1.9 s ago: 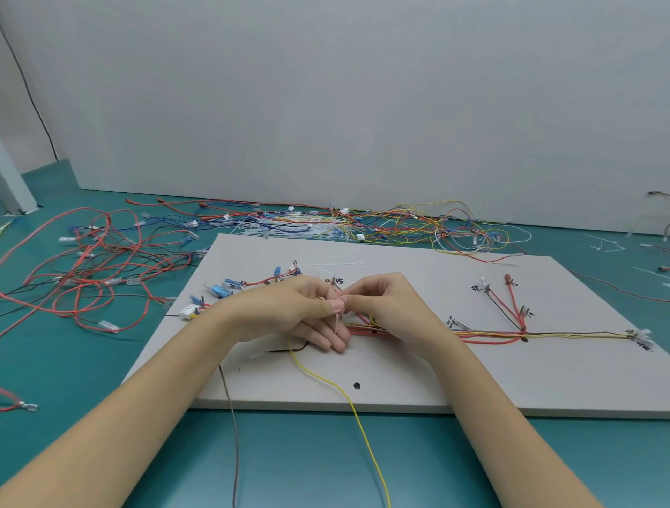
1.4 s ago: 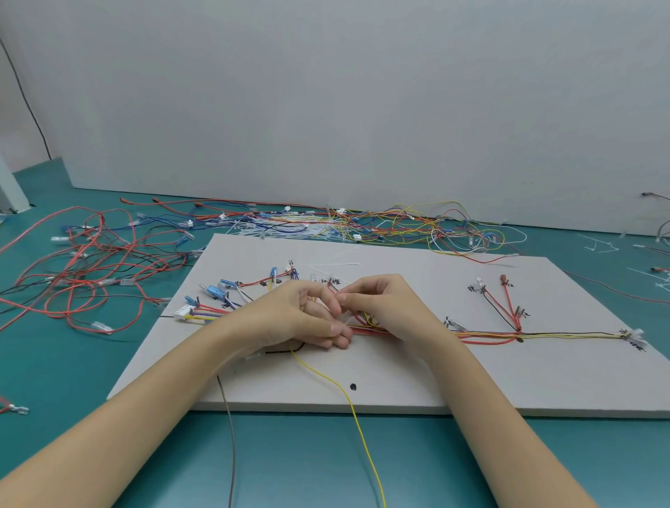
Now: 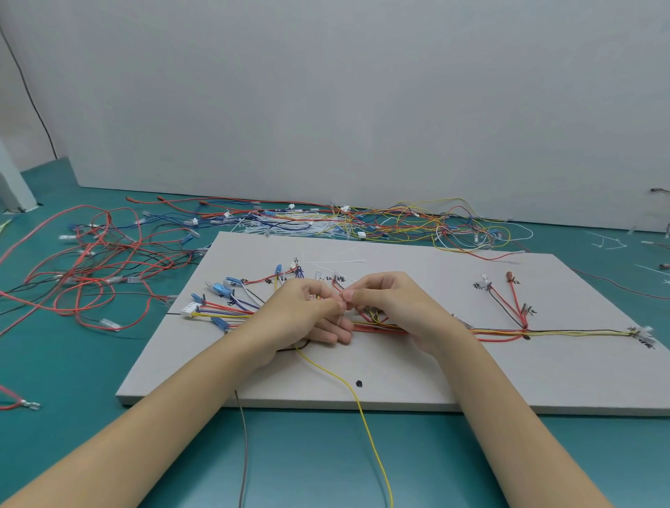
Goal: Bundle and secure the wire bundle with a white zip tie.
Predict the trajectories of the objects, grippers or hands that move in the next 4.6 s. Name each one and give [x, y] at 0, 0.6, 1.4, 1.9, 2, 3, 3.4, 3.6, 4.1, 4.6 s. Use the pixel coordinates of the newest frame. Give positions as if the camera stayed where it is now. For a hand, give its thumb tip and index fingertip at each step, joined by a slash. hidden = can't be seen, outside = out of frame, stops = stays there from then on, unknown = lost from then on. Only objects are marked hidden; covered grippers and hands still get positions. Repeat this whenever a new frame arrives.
left hand: [346, 305]/[346, 309] [349, 302]/[346, 307] [349, 306]/[348, 313] [348, 305]/[348, 313] [348, 305]/[349, 313] [349, 306]/[349, 310] [348, 306]/[349, 309] [347, 304]/[341, 296] [350, 297]/[351, 305] [346, 300]/[351, 304]

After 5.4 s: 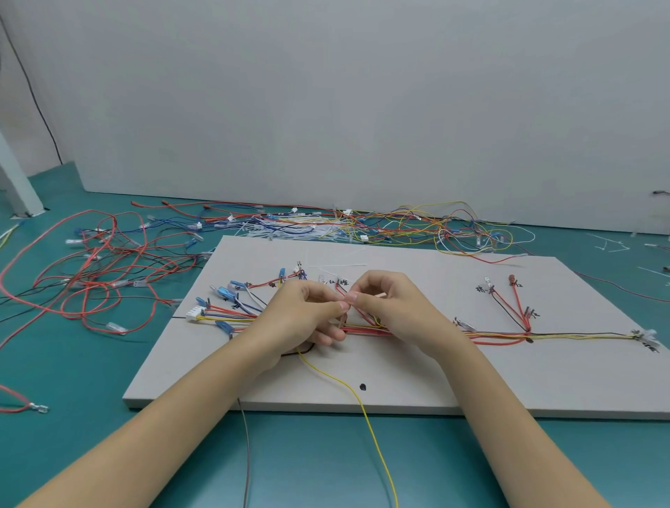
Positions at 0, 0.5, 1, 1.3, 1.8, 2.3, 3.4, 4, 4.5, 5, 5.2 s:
long yellow wire: [360, 402] [360, 402] [360, 402] [360, 402] [360, 402] [360, 402] [355, 394] [369, 306] [358, 294] [356, 311] [357, 313]
long brown wire: [246, 424] [246, 424] [246, 424] [246, 424] [246, 424] [246, 424] [246, 424] [317, 378] [343, 296] [348, 310] [349, 311]
left hand: [349, 304]/[349, 309] [347, 306]/[345, 310] [343, 311]/[341, 319] [344, 313]/[339, 320] [345, 317]/[343, 324] [347, 319]/[345, 321] [204, 347]/[249, 333] [290, 319]/[293, 315] [322, 298]/[326, 304] [311, 313]/[304, 325] [294, 309]/[278, 326]
right hand: [347, 292]/[350, 299] [343, 293]/[347, 298] [339, 290]/[345, 293] [338, 296]/[345, 306] [339, 293]/[349, 301] [341, 288]/[349, 298] [314, 367]/[351, 363] [333, 308]/[340, 313] [336, 294]/[327, 308] [405, 310]/[390, 326] [418, 317]/[408, 335]

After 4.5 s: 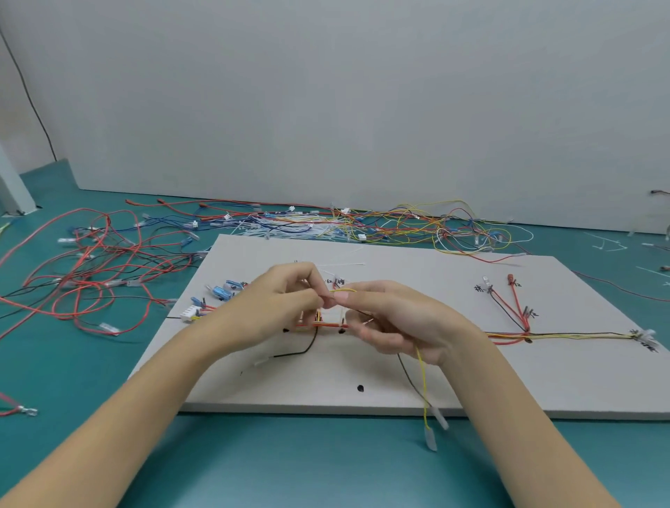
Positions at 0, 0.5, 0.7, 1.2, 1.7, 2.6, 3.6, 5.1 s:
long yellow wire: [356, 293] [353, 311] [355, 313] [353, 328] [357, 342] [371, 361] [375, 375] [374, 377]
long brown wire: [340, 296] [344, 311] [345, 312] [346, 326] [350, 344] [363, 361] [368, 375] [371, 376]
left hand: [319, 298]/[324, 303] [308, 313]/[301, 325] [291, 309]/[274, 326] [275, 326]/[294, 328] [288, 331]/[310, 338] [310, 356]/[313, 359] [322, 367]/[322, 373] [317, 367]/[326, 370]
right hand: [333, 294]/[324, 308] [404, 310]/[388, 326] [416, 317]/[406, 335] [428, 333]/[419, 342] [435, 345]/[425, 345] [473, 368]/[470, 358] [494, 394]/[489, 382] [347, 376]/[351, 373]

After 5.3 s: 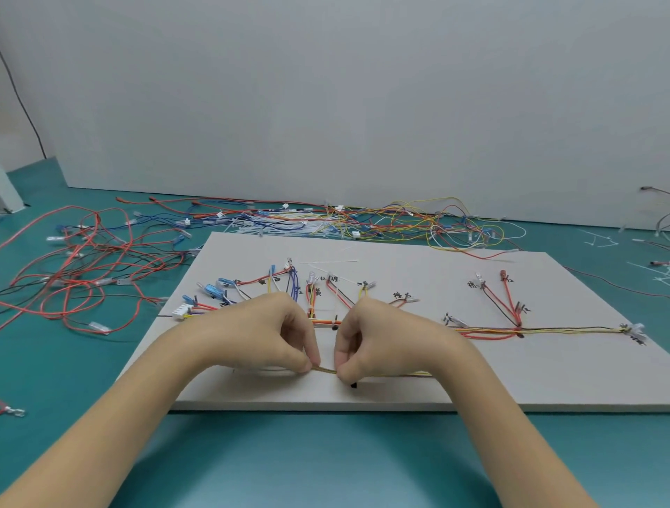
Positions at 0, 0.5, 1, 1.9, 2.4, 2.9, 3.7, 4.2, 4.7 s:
white zip tie: [330, 264] [330, 264] [334, 264] [374, 235] [365, 254] [353, 319] [353, 351] [352, 351] [348, 365]
left hand: [316, 365]/[325, 364] [340, 373]/[332, 374] [337, 375]/[331, 377] [337, 366]/[332, 370] [335, 363]/[329, 369] [335, 357]/[341, 363] [344, 357]/[370, 365] [351, 373]/[369, 365] [347, 362]/[354, 367]
right hand: [343, 374]/[341, 373] [351, 338]/[340, 334] [349, 272]/[349, 278] [369, 257]/[366, 246] [357, 271]/[355, 261] [350, 324]/[353, 325] [351, 348]/[352, 355] [344, 330]/[345, 340] [347, 323]/[344, 325]

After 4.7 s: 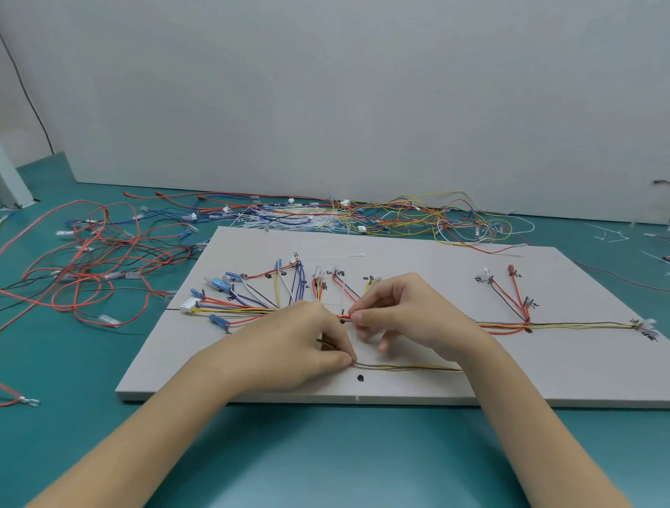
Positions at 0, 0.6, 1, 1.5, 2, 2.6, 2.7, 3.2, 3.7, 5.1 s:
white zip tie: [355, 358] [368, 373] [369, 375] [364, 341] [363, 343] [364, 347] [365, 345] [363, 345] [364, 350] [365, 358]
long brown wire: [373, 364] [377, 358] [376, 358] [381, 362] [381, 365] [381, 368] [380, 368] [380, 369] [381, 370] [388, 361]
left hand: [354, 356]/[361, 361] [352, 351]/[375, 362] [381, 397]/[375, 363] [374, 351]/[370, 361] [376, 355]/[369, 362] [376, 354]/[371, 361] [375, 355]/[371, 362] [376, 355]/[369, 364] [378, 357]/[372, 365] [357, 364]/[358, 357]
right hand: [353, 317]/[351, 319] [355, 324]/[352, 326] [357, 323]/[353, 326] [359, 326]/[354, 331] [361, 327]/[358, 333] [356, 331]/[356, 339] [354, 326]/[355, 341] [352, 331]/[354, 339] [358, 338]/[359, 342] [362, 350]/[362, 348]

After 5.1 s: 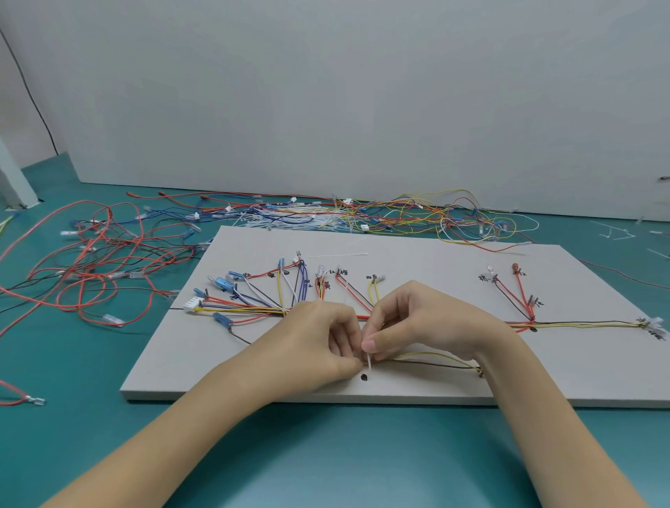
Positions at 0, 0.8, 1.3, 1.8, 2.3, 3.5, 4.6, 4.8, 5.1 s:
white zip tie: [368, 357] [372, 359] [370, 360] [365, 342] [362, 345] [365, 354] stops
long yellow wire: [385, 358] [384, 365] [384, 367] [380, 368] [379, 366] [379, 375] stops
long brown wire: [392, 360] [386, 368] stops
left hand: [360, 363]/[361, 356] [377, 347]/[361, 351] [379, 354]/[364, 357] [373, 362]/[366, 362] [372, 365]/[366, 364] [349, 371]/[347, 371] [378, 372]/[354, 382] [376, 376]/[357, 379] [376, 375]/[357, 374]
right hand: [366, 349]/[366, 347] [366, 337]/[367, 347] [361, 338]/[363, 344] [364, 313]/[368, 320] [355, 323]/[364, 332] [366, 330]/[374, 331] stops

